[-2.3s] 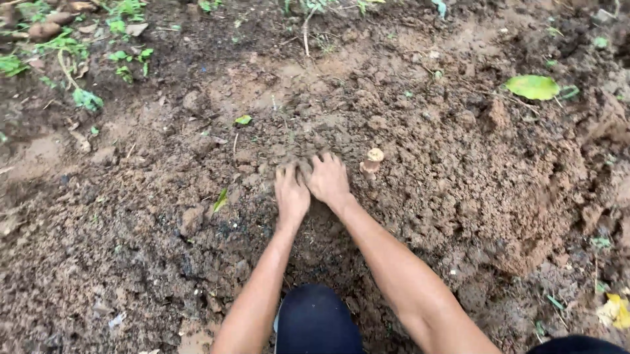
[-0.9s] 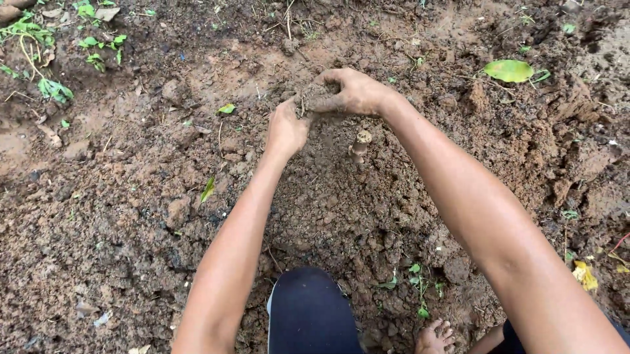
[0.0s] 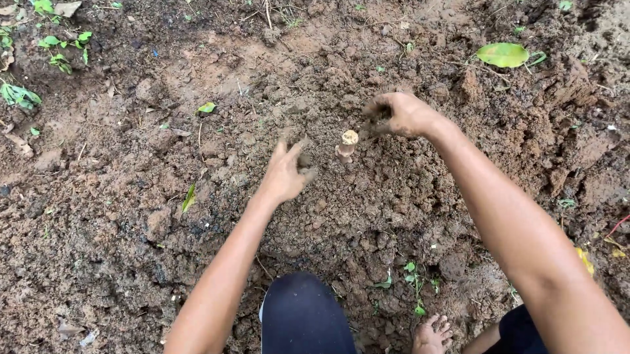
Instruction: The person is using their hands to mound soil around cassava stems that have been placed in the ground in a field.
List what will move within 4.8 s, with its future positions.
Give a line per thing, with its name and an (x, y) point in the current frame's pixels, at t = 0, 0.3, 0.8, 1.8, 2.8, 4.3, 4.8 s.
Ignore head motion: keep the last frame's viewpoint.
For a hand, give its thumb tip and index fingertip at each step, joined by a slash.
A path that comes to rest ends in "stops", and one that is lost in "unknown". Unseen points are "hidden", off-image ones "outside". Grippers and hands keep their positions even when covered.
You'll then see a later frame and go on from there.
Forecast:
left hand: (315, 170)/(308, 134) (301, 186)/(287, 162) (326, 212)/(333, 200) (342, 238)/(366, 211) (312, 253)/(318, 235) (303, 168)/(293, 157) unknown
right hand: (369, 130)/(361, 111) (378, 163)/(376, 149) (378, 175)/(377, 172) (428, 153)/(425, 134) (398, 224)/(382, 219) (478, 39)/outside (621, 290)/(602, 273)

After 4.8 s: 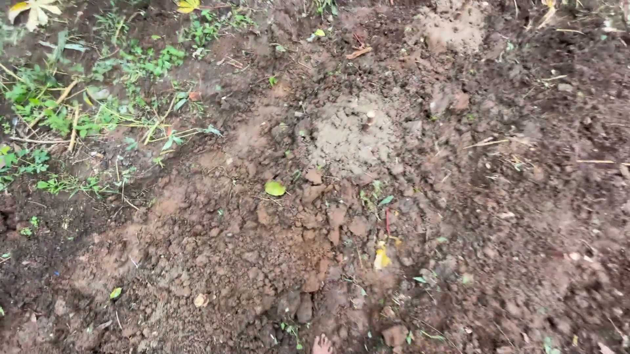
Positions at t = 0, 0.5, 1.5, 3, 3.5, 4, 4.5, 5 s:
right hand: (321, 317)/(323, 306) (442, 219)/(427, 203) (473, 92)/(470, 96) (392, 120)/(386, 116) (400, 125)/(392, 122) (398, 121)/(391, 116) (404, 120)/(392, 117) (398, 119)/(392, 117)

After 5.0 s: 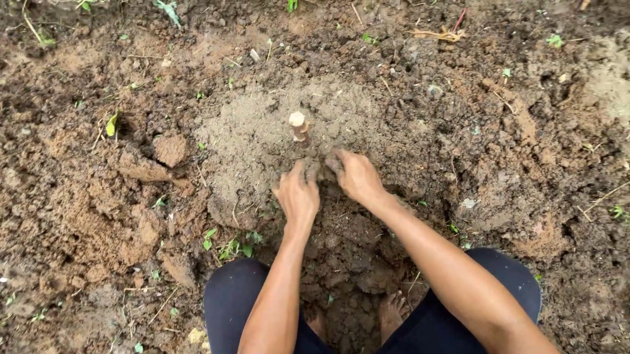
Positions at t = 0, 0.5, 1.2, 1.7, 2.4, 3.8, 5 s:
handful of brown soil: hidden hidden hidden (385, 134) (377, 109) (389, 126) (370, 113)
left hand: (313, 179)/(306, 164) (289, 193)/(290, 169) (357, 162)/(357, 152) (392, 125)/(368, 109) (364, 111)/(362, 97) (402, 116)/(385, 111) (362, 130)/(359, 99)
right hand: (332, 173)/(332, 161) (323, 189)/(316, 184) (382, 145)/(386, 131) (382, 151)/(402, 131) (374, 126)/(379, 90) (396, 124)/(396, 116) (372, 126)/(374, 87)

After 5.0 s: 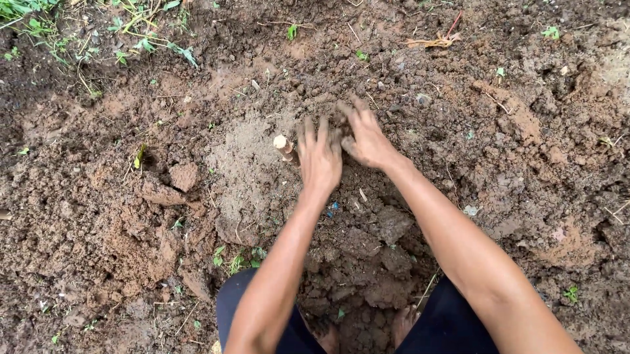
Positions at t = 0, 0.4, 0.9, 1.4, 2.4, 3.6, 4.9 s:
handful of brown soil: (338, 128) (334, 179) (342, 136) (334, 133) hidden hidden hidden
left hand: (331, 144)/(325, 116) (342, 188)/(313, 184) (336, 150)/(333, 128) (339, 145)/(340, 131) (227, 179)/(228, 177) (253, 175)/(243, 161) (236, 176)/(219, 148)
right hand: (341, 139)/(339, 104) (333, 169)/(342, 140) (343, 138)/(348, 119) (339, 145)/(334, 117) (234, 181)/(251, 170) (271, 208)/(272, 186) (249, 175)/(271, 175)

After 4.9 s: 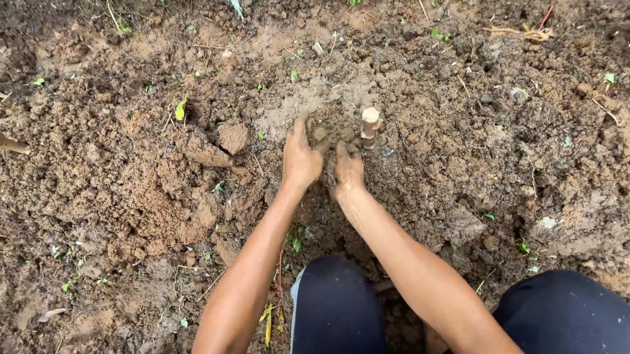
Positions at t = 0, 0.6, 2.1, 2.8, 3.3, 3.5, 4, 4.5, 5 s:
left hand: (323, 147)/(306, 111) (371, 157)/(358, 129) (306, 128)/(291, 118) (313, 88)/(282, 75) (346, 85)/(346, 71) (371, 73)/(377, 50) (363, 102)/(364, 85) (352, 105)/(360, 77) (338, 141)/(325, 82)
right hand: (336, 147)/(352, 151) (364, 191)/(361, 175) (293, 69)/(299, 51) (369, 95)/(365, 72) (376, 96)/(375, 78) (388, 96)/(389, 72) (371, 126)/(374, 88) (386, 91)/(378, 80) (391, 126)/(380, 84)

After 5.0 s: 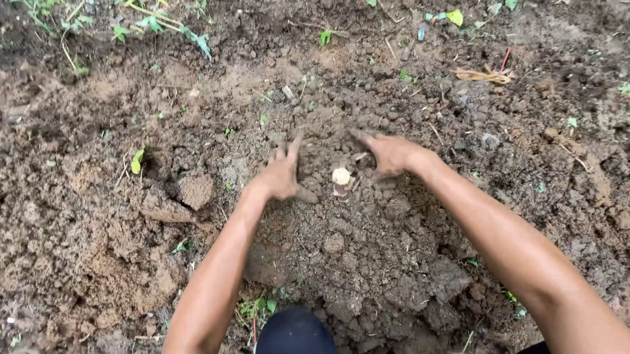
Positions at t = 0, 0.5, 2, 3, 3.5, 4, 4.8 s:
large brown soil clod: hidden hidden hidden hidden (387, 247) (419, 225) hidden
left hand: (316, 201)/(299, 137) (314, 159)/(323, 147) (349, 142)/(342, 103) (316, 214)/(293, 198) (361, 256)/(325, 220) (320, 213)/(310, 215) (308, 208)/(321, 191)
right hand: (371, 184)/(357, 139) (365, 146)/(354, 134) (357, 144)/(347, 109) (396, 223)/(407, 192) (367, 256)/(415, 232) (404, 211)/(416, 204) (385, 207)/(384, 176)

